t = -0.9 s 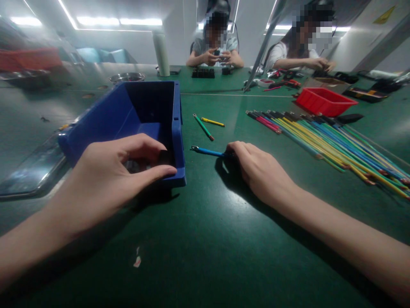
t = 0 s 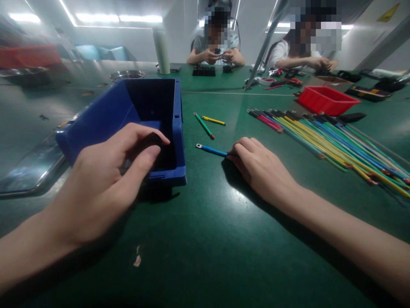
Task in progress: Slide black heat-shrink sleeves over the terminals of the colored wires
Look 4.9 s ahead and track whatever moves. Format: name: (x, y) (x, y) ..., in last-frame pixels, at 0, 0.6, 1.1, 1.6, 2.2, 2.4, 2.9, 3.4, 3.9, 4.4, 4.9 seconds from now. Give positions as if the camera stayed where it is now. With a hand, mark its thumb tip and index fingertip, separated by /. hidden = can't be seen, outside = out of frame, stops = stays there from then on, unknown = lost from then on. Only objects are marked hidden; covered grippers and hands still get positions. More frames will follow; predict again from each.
blue wire with metal terminal: (223, 154) (228, 148) (228, 153) (228, 174) (222, 179) (222, 179) (218, 184) (212, 190) (211, 191) (217, 183) (218, 180)
black heat-shrink sleeve: (150, 142) (158, 153) (167, 166) (175, 177) (176, 183) (178, 183) (181, 187) (185, 192) (184, 192) (191, 184) (192, 180)
left hand: (157, 149)/(166, 143) (166, 157)/(171, 144) (174, 178)/(179, 165) (176, 185)/(186, 175) (177, 191)/(190, 175) (180, 191)/(190, 175) (185, 193)/(194, 179) (187, 196)/(196, 183) (190, 211)/(196, 169) (176, 189)/(178, 179) (169, 184)/(174, 175)
right hand: (231, 155)/(232, 162) (230, 154)/(228, 153) (233, 159)/(224, 155) (232, 175)/(223, 176) (230, 178)/(221, 177) (229, 179)/(220, 177) (225, 185)/(216, 180) (222, 190)/(212, 185) (222, 192)/(213, 187) (224, 183)/(218, 183) (226, 180)/(221, 180)

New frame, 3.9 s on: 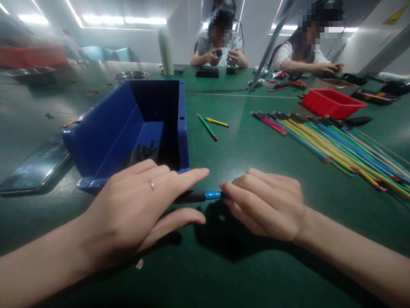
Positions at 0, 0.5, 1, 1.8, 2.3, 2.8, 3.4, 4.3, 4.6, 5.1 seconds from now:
blue wire with metal terminal: (218, 195) (223, 188) (225, 184) (225, 185) (225, 188) (225, 191) (222, 193) (223, 196) (226, 193) (226, 201)
black heat-shrink sleeve: (192, 196) (198, 188) (199, 184) (200, 185) (202, 189) (204, 191) (204, 193) (206, 196) (209, 194) (214, 201)
left hand: (198, 216)/(204, 173) (183, 193)/(185, 182) (176, 188)/(181, 179) (177, 186)/(183, 181) (177, 190)/(185, 182) (181, 192)/(189, 188) (183, 196)/(190, 190) (186, 199)/(194, 191) (188, 201)/(194, 190) (200, 201)/(195, 222)
right hand: (229, 197)/(219, 191) (231, 187)/(225, 187) (233, 185)/(228, 184) (233, 186)/(229, 187) (230, 189)/(226, 189) (231, 191)/(225, 191) (230, 194)/(221, 194) (228, 197)/(219, 191) (229, 196)/(219, 189) (222, 205)/(217, 188)

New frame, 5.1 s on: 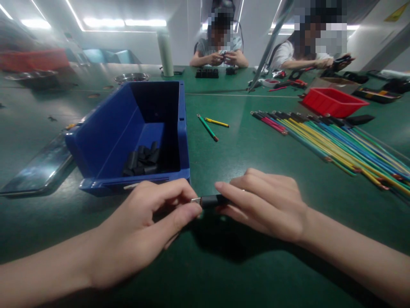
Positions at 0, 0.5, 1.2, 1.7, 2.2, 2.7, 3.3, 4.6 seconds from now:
blue wire with metal terminal: (224, 200) (229, 202) (227, 202) (227, 202) (228, 196) (228, 190) (220, 202) (233, 166)
black heat-shrink sleeve: (213, 201) (218, 202) (215, 203) (215, 201) (213, 197) (203, 192) (195, 192) (221, 151)
left hand: (199, 200)/(194, 222) (206, 209)/(194, 223) (208, 208)/(197, 227) (208, 203)/(198, 224) (202, 201)/(190, 220) (181, 187)/(178, 208) (169, 173)/(163, 198) (169, 168)/(170, 174)
right hand: (220, 205)/(216, 187) (227, 205)/(218, 195) (228, 206)/(218, 193) (226, 204)/(218, 194) (227, 199)/(219, 187) (236, 189)/(223, 185) (221, 205)/(226, 211) (239, 174)/(243, 180)

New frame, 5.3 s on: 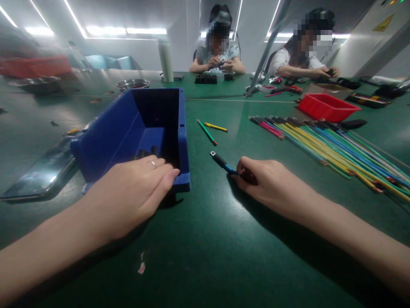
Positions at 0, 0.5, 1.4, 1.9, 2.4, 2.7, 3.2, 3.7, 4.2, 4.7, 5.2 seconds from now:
blue wire with metal terminal: (233, 172) (234, 174) (246, 163) (247, 159) (251, 154) (257, 151) (260, 142) (262, 136) (266, 131) (270, 130) (270, 129)
black heat-shrink sleeve: (220, 161) (220, 161) (225, 160) (227, 159) (233, 157) (237, 153) (240, 140) (245, 130) (250, 123) (258, 122) (257, 121)
right hand: (236, 179)/(239, 180) (252, 191)/(246, 197) (263, 170)/(257, 172) (272, 159)/(269, 158) (275, 153)/(274, 152) (279, 148)/(278, 147) (282, 144)/(281, 142) (283, 139)/(285, 138) (284, 139)/(285, 142) stops

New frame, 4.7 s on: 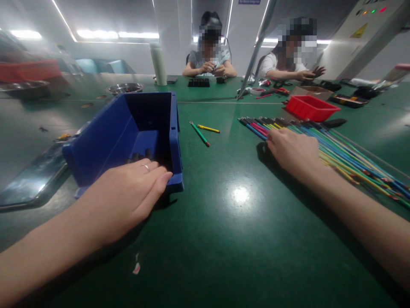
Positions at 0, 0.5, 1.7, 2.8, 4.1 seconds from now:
green wire with metal terminal: (200, 134) (200, 134) (200, 134) (196, 135) (207, 146)
left hand: (162, 176)/(168, 182) (163, 179)/(168, 186) (163, 178)/(169, 184) (161, 178)/(163, 188) (158, 172)/(163, 170)
right hand: (268, 137)/(270, 143) (270, 136)/(273, 142) (237, 151)/(238, 145) (214, 170)/(205, 155) (220, 164)/(218, 163)

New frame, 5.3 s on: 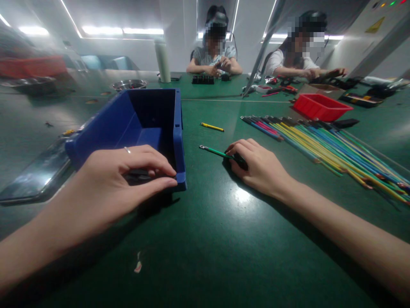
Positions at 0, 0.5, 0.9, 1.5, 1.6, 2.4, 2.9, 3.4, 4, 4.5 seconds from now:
green wire with metal terminal: (218, 153) (221, 159) (220, 163) (220, 163) (219, 165) (220, 176) (220, 179) (222, 178) (216, 180) (215, 179)
black heat-shrink sleeve: (138, 176) (141, 179) (148, 176) (162, 176) (162, 176) (165, 173) (176, 180) (179, 182) (183, 188) (184, 188)
left hand: (175, 182)/(170, 177) (177, 184)/(170, 183) (178, 183)/(172, 174) (174, 188)/(173, 176) (173, 189)/(172, 178) (170, 182)/(177, 169) (183, 186)/(188, 178) (182, 187)/(193, 179) (184, 193)/(197, 184) (190, 191)/(198, 183)
right hand: (232, 161)/(228, 160) (230, 159)/(225, 163) (223, 166)/(224, 165) (226, 165)/(222, 166) (224, 167)/(221, 167) (221, 176)/(224, 177) (222, 180)/(220, 177) (234, 176)/(216, 174) (231, 179)/(212, 175) (232, 184)/(214, 178)

